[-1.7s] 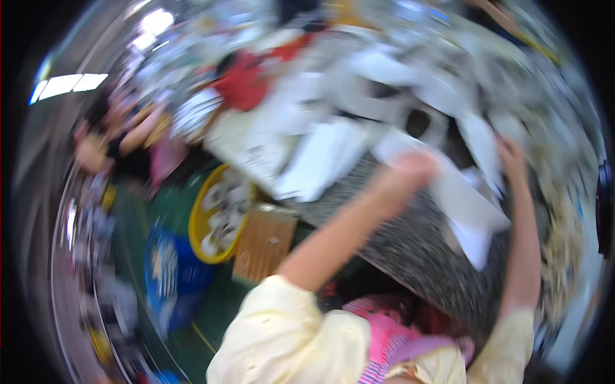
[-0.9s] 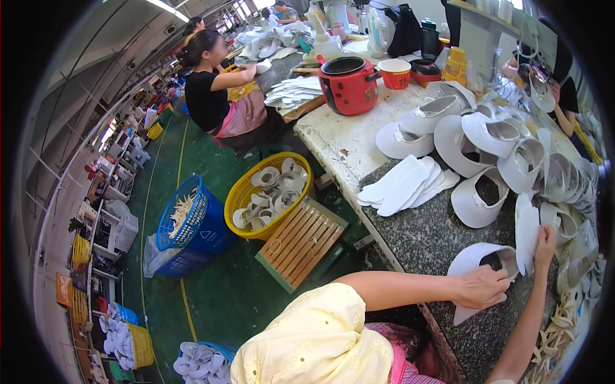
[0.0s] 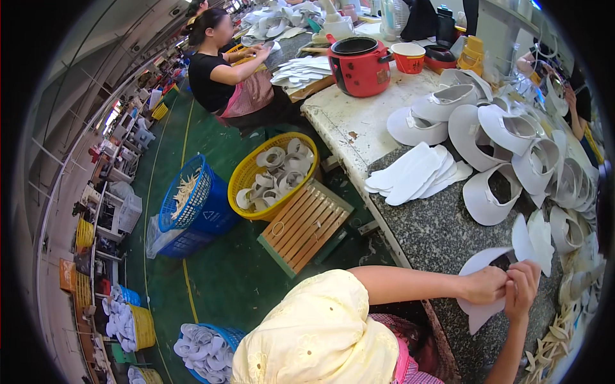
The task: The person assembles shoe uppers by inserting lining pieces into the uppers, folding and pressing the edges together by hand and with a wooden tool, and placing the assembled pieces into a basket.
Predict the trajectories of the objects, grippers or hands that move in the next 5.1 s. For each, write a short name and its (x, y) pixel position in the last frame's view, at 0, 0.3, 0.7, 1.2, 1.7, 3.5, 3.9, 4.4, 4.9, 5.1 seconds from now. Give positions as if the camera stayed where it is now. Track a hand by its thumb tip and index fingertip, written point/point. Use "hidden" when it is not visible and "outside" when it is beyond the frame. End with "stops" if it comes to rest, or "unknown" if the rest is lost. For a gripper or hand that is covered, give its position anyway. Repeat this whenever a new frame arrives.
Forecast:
white shoe upper with bow: (483, 266) (492, 260) (508, 275) (484, 296) (492, 294) (492, 294) (492, 294) (490, 291) (484, 284) (488, 284)
white crescent lining piece: (480, 313) (494, 310) (471, 264) (465, 262) (479, 325) (468, 310) (464, 311) (467, 306) hidden hidden
white crescent lining piece: (522, 240) (522, 240) (554, 279) (513, 243) stops
left hand: (507, 289)/(505, 284) (499, 301)/(498, 298) (457, 235)/(461, 236) (455, 224)/(458, 223) (468, 298)/(473, 295) (466, 289)/(482, 250) (464, 288)/(479, 251) (461, 281)/(483, 249) (465, 318)/(480, 311) (467, 330)/(485, 321)
right hand: (515, 276)/(517, 266) (509, 288)/(508, 280) (499, 301)/(508, 298) (502, 308)/(499, 300) (480, 350)/(484, 344) (475, 328)/(477, 330) (469, 330)/(473, 330) (475, 322)/(480, 329) (504, 312)/(500, 316) (498, 317)/(498, 317)

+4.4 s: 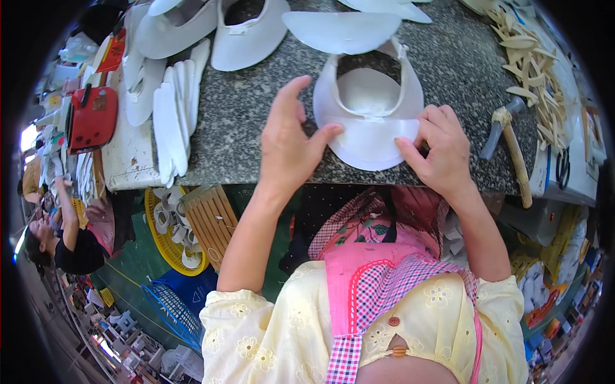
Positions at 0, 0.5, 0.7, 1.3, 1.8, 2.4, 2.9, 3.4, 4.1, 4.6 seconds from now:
white shoe upper with bow: (368, 106) (338, 120) (337, 118) (337, 118) (337, 118) (360, 112) (368, 123) (365, 128) (366, 135) (378, 136)
white crescent lining piece: (341, 31) (341, 31) (341, 31) (341, 31) (341, 31) (357, 24) outside outside hidden hidden
left hand: (332, 130)/(303, 82) (380, 164)/(381, 145) (397, 174)/(404, 145) (403, 185)/(406, 148) (293, 127)/(282, 131) (353, 16)/outside outside (328, 52)/(325, 32) (340, 69)/(347, 56) (360, 67)/(366, 54)
right hand: (404, 141)/(420, 140) (419, 101)/(423, 107) (422, 112)/(422, 112) (422, 113)/(422, 125) (371, 263)/(372, 245) (362, 55)/(363, 18) (368, 74)/(374, 40) (370, 75)/(363, 48) (548, 151)/(549, 138) (552, 237)/(562, 232)

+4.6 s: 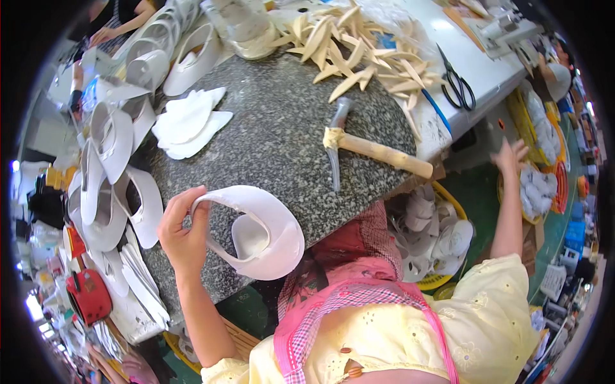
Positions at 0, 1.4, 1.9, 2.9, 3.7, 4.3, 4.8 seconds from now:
white shoe upper with bow: (252, 232) (241, 230) (204, 204) (211, 182) (216, 160) (195, 169) (184, 119)
left hand: (200, 204)/(196, 192) (207, 227)/(188, 205) (198, 232)/(158, 203) (190, 213)/(187, 209) (217, 198)/(197, 200) (144, 213)/(149, 218) (164, 192)/(170, 193)
right hand: (501, 145)/(507, 130) (260, 194)/(254, 179) (215, 217)/(210, 213) (210, 192)/(211, 189) (231, 160)/(227, 147) (245, 126)/(236, 116) (275, 102)/(257, 88)

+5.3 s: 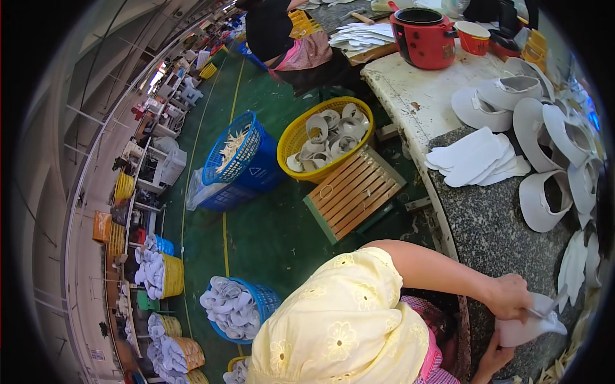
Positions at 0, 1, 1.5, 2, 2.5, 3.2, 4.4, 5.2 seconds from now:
white oblong lining strip: hidden (472, 161) (489, 163) (503, 165) (496, 201) (422, 15) hidden (395, 15)
left hand: (512, 326)/(519, 313) (449, 182)/(457, 165) (478, 167)/(471, 173) (469, 181)/(473, 171) (460, 226)/(463, 217) (399, 18)/(400, 13) (420, 30)/(423, 32) (377, 12)/(382, 14)
right hand: (499, 332)/(506, 328) (507, 325)/(518, 321) (470, 239)/(491, 215) (521, 195)/(509, 191) (518, 194)/(516, 212) (469, 247)/(471, 243) (465, 254)/(465, 251) (488, 240)/(490, 233)

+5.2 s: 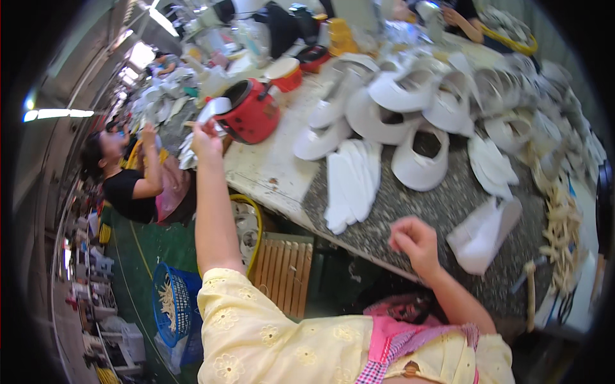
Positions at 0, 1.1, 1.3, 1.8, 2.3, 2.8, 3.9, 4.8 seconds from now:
white shoe upper with bow: (483, 233) (483, 233) (490, 229) (447, 209) (443, 243) (449, 247) (463, 231) (477, 225)
white oblong lining strip: (213, 109) (531, 225) (526, 239) (508, 260) (460, 275) hidden (458, 254) (467, 249)
left hand: (199, 118)/(203, 116) (513, 243)/(510, 244) (479, 241)/(482, 218) (444, 240)/(442, 240) (437, 257)/(448, 251) (437, 253)/(450, 241) (441, 253)/(457, 239) (447, 251)/(462, 243)
right hand: (397, 231)/(394, 226) (525, 231)/(538, 216) (527, 238)/(527, 227) (504, 265)/(510, 256) (470, 262)/(473, 250) (466, 256)/(470, 246) (476, 242)/(483, 231) (489, 236)/(497, 225)

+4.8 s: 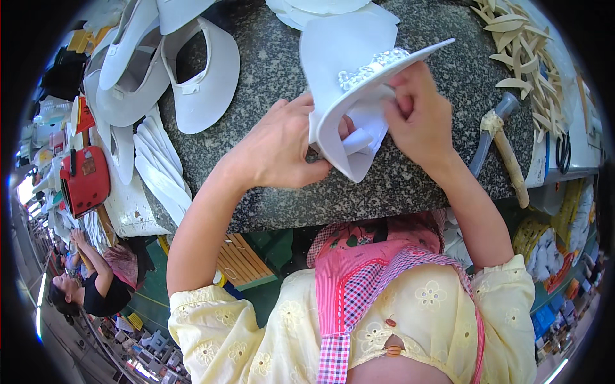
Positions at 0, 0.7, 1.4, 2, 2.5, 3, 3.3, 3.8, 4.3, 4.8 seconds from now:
white shoe upper with bow: (360, 91) (341, 117) (287, 146) (285, 155) (278, 144) (288, 150) (296, 145) (329, 116) (380, 140) (434, 72)
white oblong lining strip: (360, 140) hidden hidden hidden (307, 166) (321, 172) (330, 178) hidden hidden hidden
left hand: (325, 164)/(344, 137) (337, 203)/(340, 200) (294, 194)/(303, 176) (293, 197)/(301, 179) (290, 198)/(300, 181) (304, 201)/(309, 172) (307, 209)/(310, 181) (338, 196)/(316, 124) (396, 195)/(364, 82) (441, 75)/(408, 32)
right hand: (391, 99)/(393, 77) (363, 155)/(354, 134) (324, 151)/(329, 146) (334, 167)/(322, 158) (345, 172)/(329, 174) (359, 173)/(329, 167) (365, 177)/(351, 177) (401, 153)/(377, 102) (440, 177)/(419, 116) (472, 166)/(469, 113)

